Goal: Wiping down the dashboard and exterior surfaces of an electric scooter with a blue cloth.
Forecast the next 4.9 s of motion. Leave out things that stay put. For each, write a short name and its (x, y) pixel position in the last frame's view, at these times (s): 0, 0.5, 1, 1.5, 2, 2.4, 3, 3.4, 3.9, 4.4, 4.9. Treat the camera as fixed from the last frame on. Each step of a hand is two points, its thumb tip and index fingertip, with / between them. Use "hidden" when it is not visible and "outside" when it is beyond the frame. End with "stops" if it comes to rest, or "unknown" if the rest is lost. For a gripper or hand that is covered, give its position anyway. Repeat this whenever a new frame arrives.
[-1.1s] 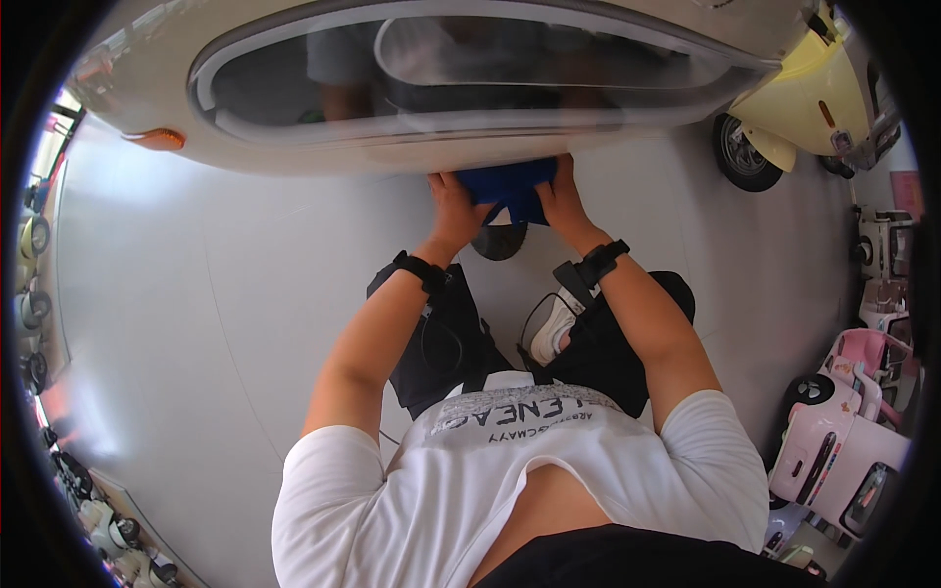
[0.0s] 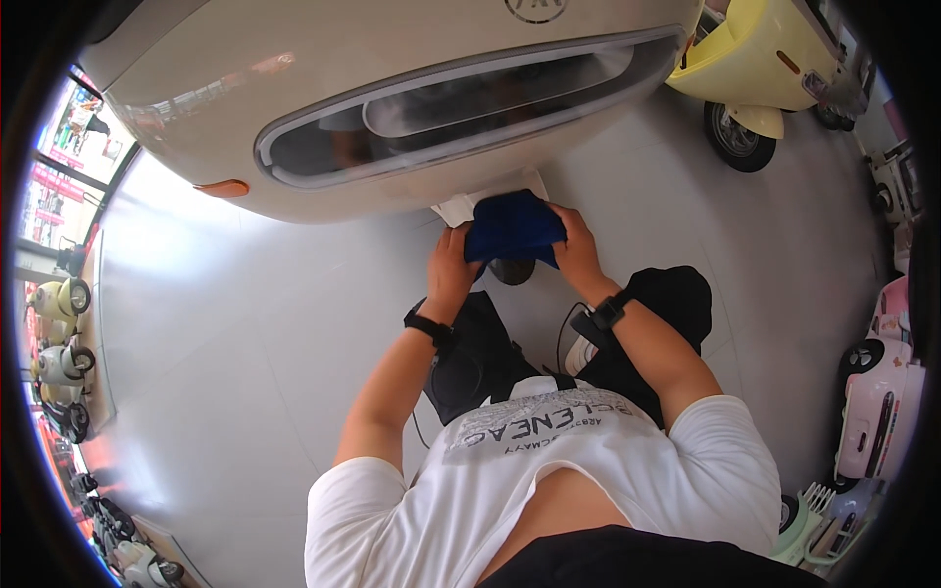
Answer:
blue cloth: (515, 228) (487, 111) (474, 156) (450, 71) (490, 141) outside (557, 145) (634, 36) (538, 160) (385, 203) (578, 139)
left hand: (480, 257)/(470, 217) (419, 164)/(408, 121) (373, 188)/(397, 155) (350, 132)/(339, 65) (380, 173)/(400, 130) outside (465, 169)/(509, 135) (559, 50)/(605, 12) (444, 191)/(484, 169) (308, 225)/(294, 208) (502, 176)/(536, 146)
right hand: (554, 235)/(546, 202) (494, 124)/(565, 43) (530, 153)/(561, 94) (525, 80)/outside (557, 150)/(577, 95) outside (582, 140)/(625, 106) (666, 50)/(698, 25) (543, 136)/(618, 114) (439, 207)/(440, 173) (589, 109)/(653, 90)

